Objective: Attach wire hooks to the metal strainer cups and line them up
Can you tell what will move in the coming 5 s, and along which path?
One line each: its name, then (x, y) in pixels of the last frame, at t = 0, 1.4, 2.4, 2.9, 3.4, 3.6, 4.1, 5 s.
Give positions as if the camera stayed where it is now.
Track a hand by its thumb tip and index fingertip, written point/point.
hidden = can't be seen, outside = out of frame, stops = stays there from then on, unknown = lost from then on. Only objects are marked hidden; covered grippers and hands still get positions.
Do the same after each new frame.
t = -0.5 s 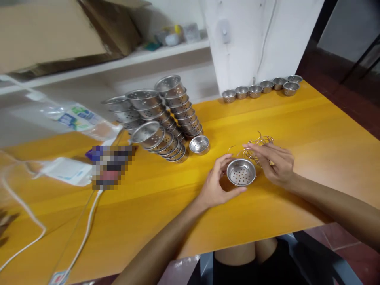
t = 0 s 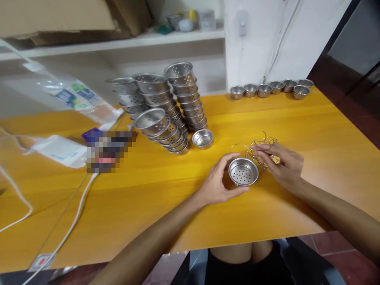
perforated metal strainer cup: (243, 172) (243, 174) (234, 175) (232, 174) (234, 174) (233, 174) (232, 168) (287, 92)
curved wire hook: (251, 150) (239, 170) (233, 175) (236, 173) (238, 172) (237, 173) hidden hidden
left hand: (248, 190)/(239, 156) (240, 188)/(247, 167) (244, 198)/(249, 173) (243, 196)/(240, 177) (244, 196)/(241, 178) (244, 195)/(240, 178) (246, 182)/(238, 157) (233, 166)/(232, 154)
right hand: (259, 153)/(255, 148) (255, 167)/(243, 169) (247, 189)/(232, 171) (241, 182)/(242, 179) (239, 179)/(244, 179) (239, 180)/(244, 179) (240, 172)/(242, 160) (289, 96)/(295, 93)

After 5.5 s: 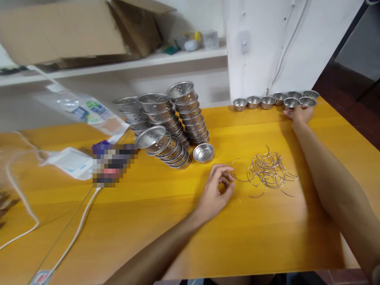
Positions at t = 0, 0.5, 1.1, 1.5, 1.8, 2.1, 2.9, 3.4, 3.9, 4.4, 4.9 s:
perforated metal strainer cup: (203, 153) (203, 153) (207, 153) (212, 158) (217, 163) (228, 177) (238, 189) (239, 196) (231, 191) stops
curved wire hook: (234, 162) (234, 162) (232, 170) (231, 175) (241, 157) (257, 161) (246, 179) (239, 186) (233, 193) stops
left hand: (233, 182)/(234, 173) (222, 176)/(227, 170) (212, 163)/(215, 158) (221, 166)/(214, 165) (224, 169)/(215, 162) (237, 186)/(223, 164) (244, 204)/(236, 175) (246, 209)/(245, 184) (241, 203)/(241, 181) (241, 205)/(241, 185) (242, 204)/(241, 181)
right hand: (298, 108)/(300, 106) (280, 99)/(274, 98) (240, 168)/(236, 170) (235, 169)/(236, 175) (247, 158)/(241, 158) (263, 158)/(258, 159) (251, 176)/(245, 177) (248, 182)/(239, 181) (237, 197)/(244, 195) stops

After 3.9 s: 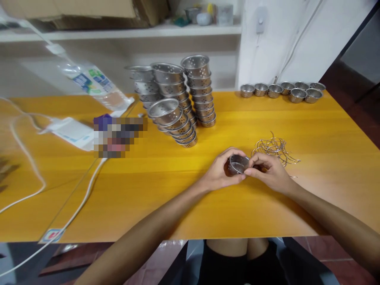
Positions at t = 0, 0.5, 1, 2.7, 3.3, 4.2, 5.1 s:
perforated metal strainer cup: (239, 165) (238, 166) (240, 165) (283, 98) stops
perforated metal strainer cup: (140, 73) (140, 73) (140, 73) (140, 73) (140, 73) (125, 70) outside
left hand: (247, 177)/(246, 159) (246, 179)/(246, 162) (247, 179)/(247, 159) (233, 158)/(232, 143) (234, 159)/(233, 145) (239, 161)/(240, 144) (238, 160)/(234, 142)
right hand: (243, 172)/(248, 171) (240, 173)/(248, 174) (242, 173)/(249, 173) (281, 103)/(281, 100) (288, 98)/(288, 93) (120, 84)/(137, 79) (106, 41)/outside

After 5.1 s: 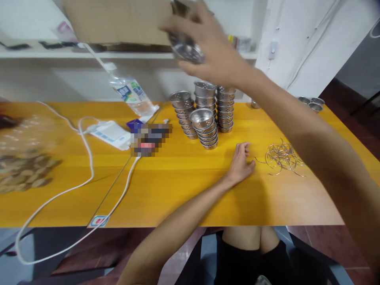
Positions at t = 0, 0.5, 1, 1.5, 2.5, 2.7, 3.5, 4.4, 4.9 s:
perforated metal strainer cup: (187, 46) (250, 143) (252, 145) (264, 153) (270, 160) (271, 160) (264, 159) (261, 160) (266, 156)
curved wire hook: hidden hidden (258, 159) (273, 145) (267, 155) (267, 156) (262, 160) (260, 162) hidden
left hand: (254, 160)/(251, 144) (256, 153)/(243, 136) (257, 155)/(244, 138) (263, 166)/(256, 147) (269, 178)/(267, 157) (268, 178)/(266, 151) (270, 177)/(260, 160) (266, 177)/(254, 162) (268, 171)/(259, 152)
right hand: (184, 72)/(182, 44) (254, 156)/(253, 135) (261, 162)/(260, 166) (276, 147)/(277, 149) (269, 155)/(265, 157) (269, 155)/(267, 153) (263, 163)/(266, 164) (262, 169)/(267, 168) (262, 159)/(262, 156)

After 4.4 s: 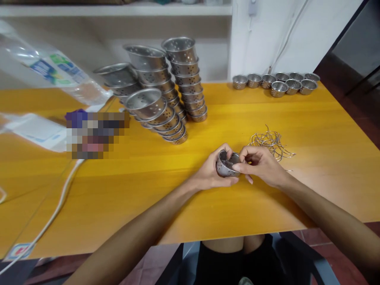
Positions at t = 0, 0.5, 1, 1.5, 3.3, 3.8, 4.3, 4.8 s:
perforated metal strainer cup: (228, 163) (232, 159) (260, 90) (261, 87) stops
perforated metal strainer cup: (144, 102) (144, 102) (144, 102) (144, 102) (144, 102) (147, 102) (200, 125) (222, 142)
left hand: (241, 182)/(228, 161) (246, 171)/(235, 147) (233, 157)/(232, 139) (232, 158)/(233, 143) (214, 145)/(220, 137) (159, 110)/(145, 104) (206, 141)/(192, 137) (226, 152)/(212, 144)
right hand: (233, 173)/(243, 168) (237, 157)/(240, 152) (262, 91)/(272, 91) (264, 90)/(269, 90) unknown

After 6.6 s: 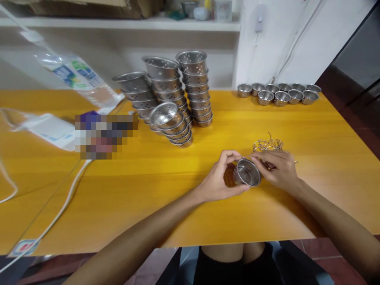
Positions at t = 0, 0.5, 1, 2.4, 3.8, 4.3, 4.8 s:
perforated metal strainer cup: (247, 173) (246, 171) (246, 172) (239, 170) (232, 168) stops
curved wire hook: (250, 160) (247, 162) (246, 165) (242, 170) (237, 168) stops
left hand: (249, 189)/(240, 159) (249, 186)/(243, 161) (249, 187)/(244, 163) (252, 192)/(243, 163) (245, 184)/(237, 161) stops
right hand: (255, 158)/(250, 159) (251, 159)/(248, 160) (250, 160)/(247, 163) (249, 165)/(240, 169) (238, 174)/(242, 174) (240, 171)/(247, 172) (236, 174)/(244, 173)

